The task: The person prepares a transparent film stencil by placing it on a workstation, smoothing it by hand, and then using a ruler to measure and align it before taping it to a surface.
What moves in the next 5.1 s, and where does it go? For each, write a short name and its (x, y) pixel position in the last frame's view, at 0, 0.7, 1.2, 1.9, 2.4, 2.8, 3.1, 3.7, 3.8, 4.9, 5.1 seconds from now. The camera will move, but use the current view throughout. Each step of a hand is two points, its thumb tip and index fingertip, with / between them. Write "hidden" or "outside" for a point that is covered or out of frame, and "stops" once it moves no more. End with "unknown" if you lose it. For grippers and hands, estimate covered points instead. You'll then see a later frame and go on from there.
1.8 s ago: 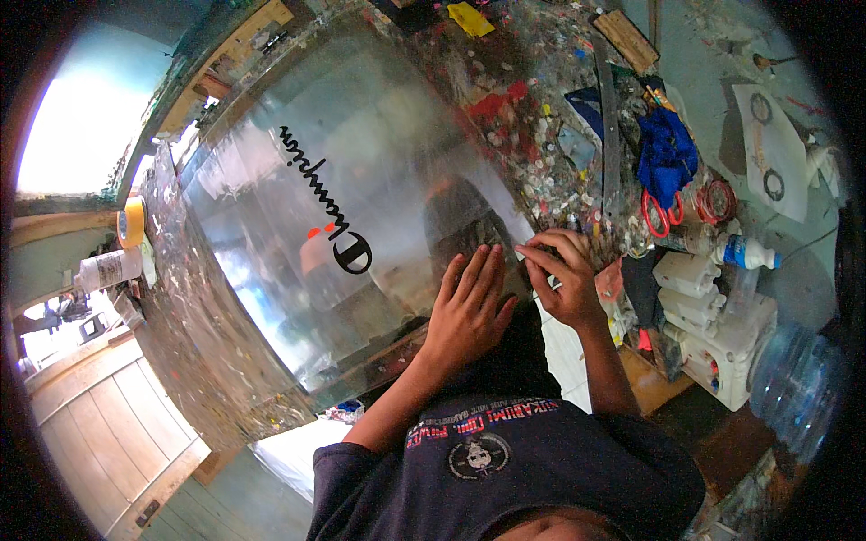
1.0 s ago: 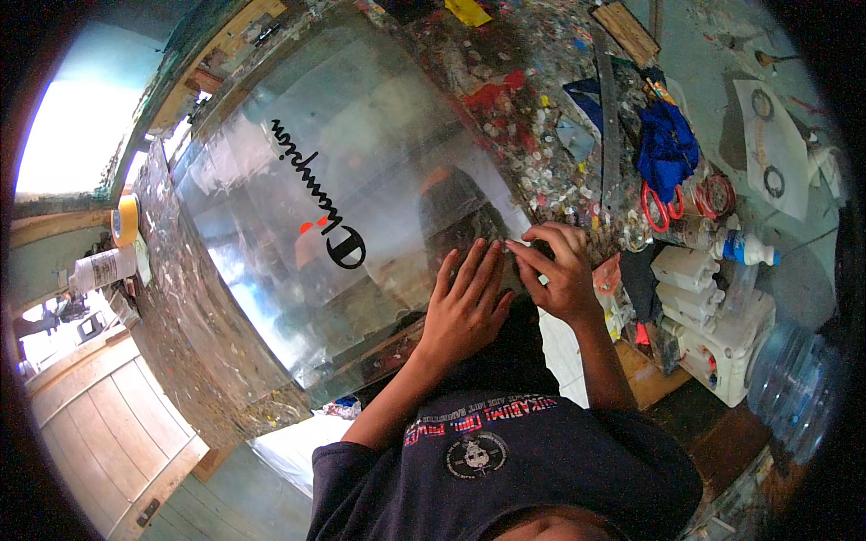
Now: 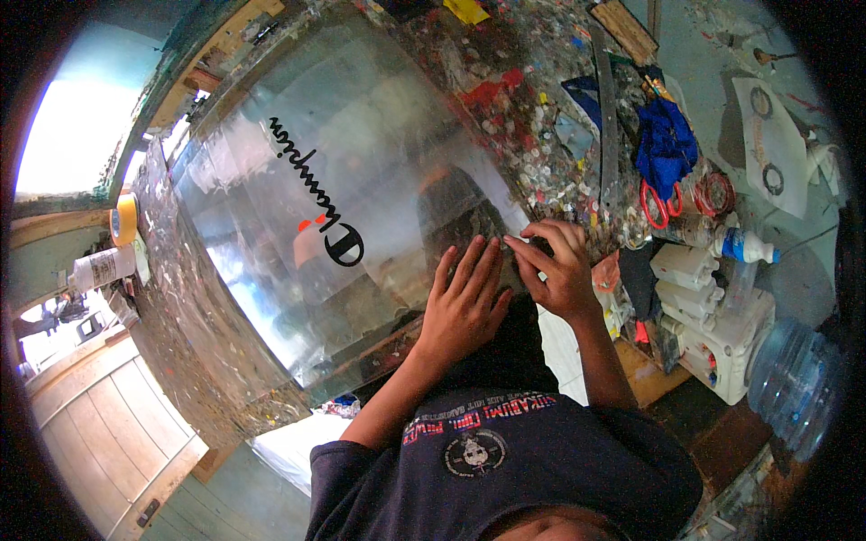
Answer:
transparent film with Champion logo: (337, 202) (337, 202) (337, 202) (337, 202) (337, 202) (337, 202) (329, 190) (407, 112) (460, 70) (527, 55) (527, 51)
metal ruler: (606, 120) (606, 120) (606, 120) (606, 120) (606, 120) (606, 120) (606, 120) (609, 102) (610, 98) (563, 88) (560, 80)
left hand: (506, 293)/(501, 253) (506, 293)/(501, 255) (505, 290)/(502, 254) (493, 284)/(496, 250) (492, 283)/(495, 248) (495, 278)/(497, 247) (277, 245)/(266, 223) (403, 110)/(400, 78) (402, 133)/(394, 91) (514, 105)/(559, 52) (518, 107)/(564, 54)
right hand: (523, 259)/(511, 237) (522, 268)/(514, 253) (522, 270)/(514, 255) (515, 276)/(505, 257) (520, 270)/(512, 248) (528, 259)/(521, 239) (580, 220)/(592, 193) (603, 164)/(636, 137) (606, 161)/(640, 136) (594, 165)/(620, 132) (594, 146)/(616, 117)

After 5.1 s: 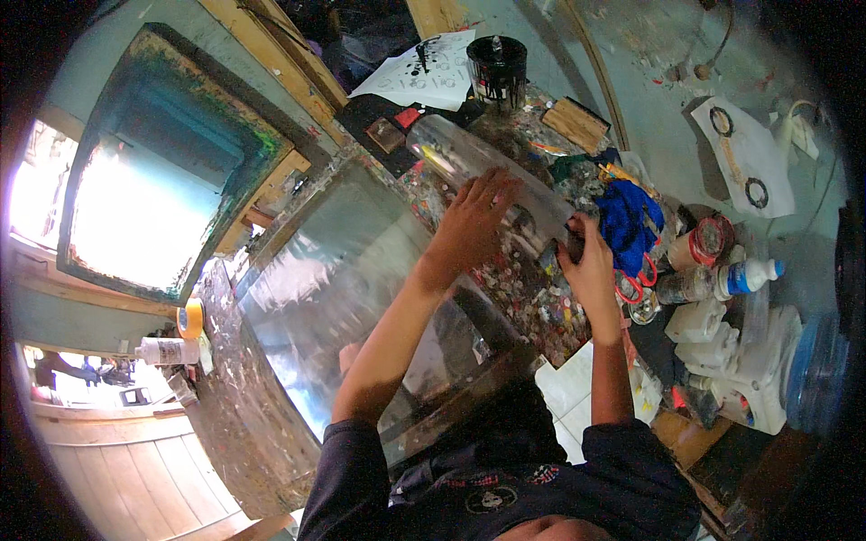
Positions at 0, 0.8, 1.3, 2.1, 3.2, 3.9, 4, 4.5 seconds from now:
left hand: (495, 233)/(517, 179) (456, 265)/(470, 217) (400, 274)/(394, 234) (376, 211)/(363, 188) (386, 207)/(373, 186) (443, 395)/(442, 352) (444, 406)/(445, 365) (427, 465)/(433, 432)
right hand: (565, 247)/(577, 215) (578, 132)/(594, 111) (586, 127)/(599, 107) (375, 182)/(373, 175) (394, 193)/(391, 186) (442, 261)/(427, 248) stops

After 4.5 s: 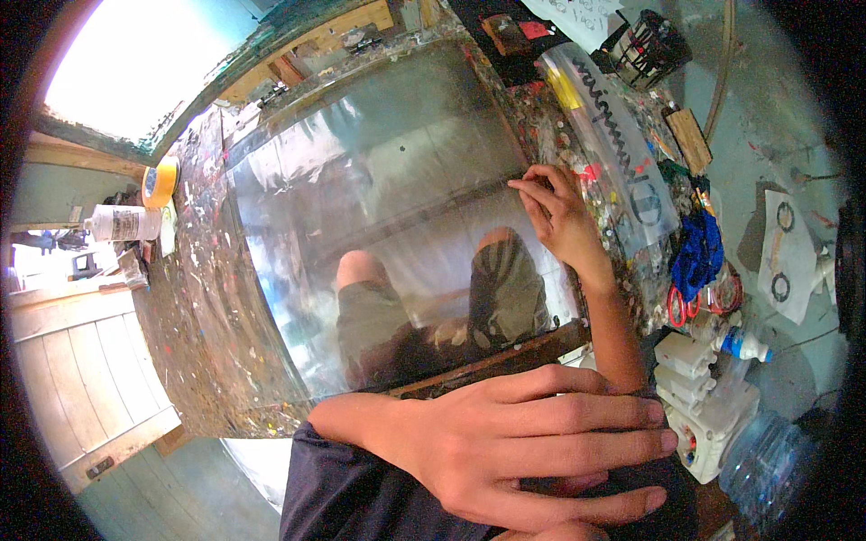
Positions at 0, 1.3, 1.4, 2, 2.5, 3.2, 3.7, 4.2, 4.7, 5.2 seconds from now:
left hand: (595, 499)/(655, 475) (348, 386)/(337, 368) (302, 400)/(274, 386) (266, 421)/(253, 428) (267, 419)/(253, 424) (268, 418)/(254, 424) (267, 422)/(253, 431) unknown
right hand: (525, 200)/(518, 182) (489, 104)/(479, 94) (482, 93)/(473, 84) (472, 85)/(465, 76) (474, 84)/(465, 74) (470, 85)/(465, 76) (542, 171)/(531, 159) (575, 312)/(568, 303) (582, 329)/(578, 317) (587, 337)/(581, 324)

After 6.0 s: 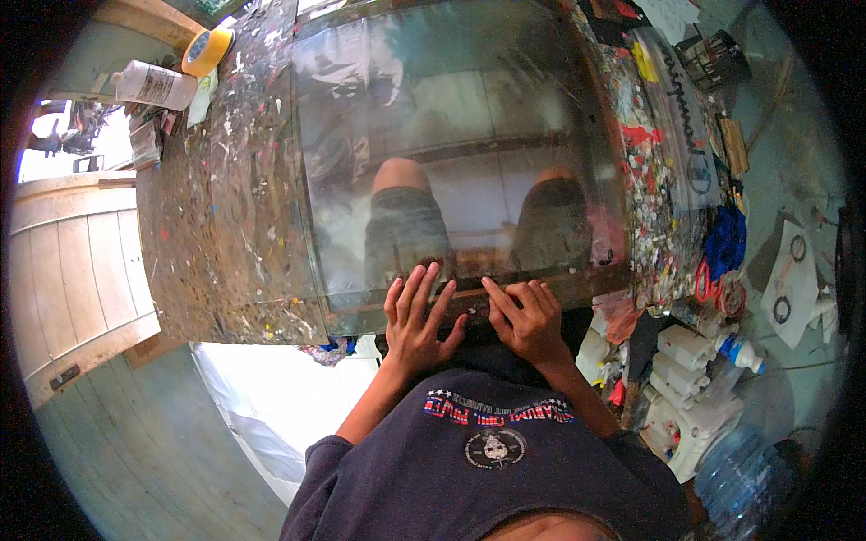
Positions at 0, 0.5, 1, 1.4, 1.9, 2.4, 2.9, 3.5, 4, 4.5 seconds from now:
left hand: (459, 315)/(453, 282) (462, 315)/(455, 281) (461, 314)/(454, 280) (457, 313)/(450, 278) (442, 315)/(429, 283) (435, 287)/(421, 249) (445, 279)/(433, 239) (391, 116)/(371, 80) (352, 67)/(331, 44) (341, 70)/(320, 51)
right hand: (495, 301)/(487, 279) (495, 303)/(486, 281) (491, 307)/(483, 282) (494, 303)/(486, 279) (705, 250)/(713, 239) (724, 140)/(738, 138) (721, 134)/(734, 133) (738, 83)/(749, 73) (394, 20)/(389, 15) (368, 21)/(364, 20)

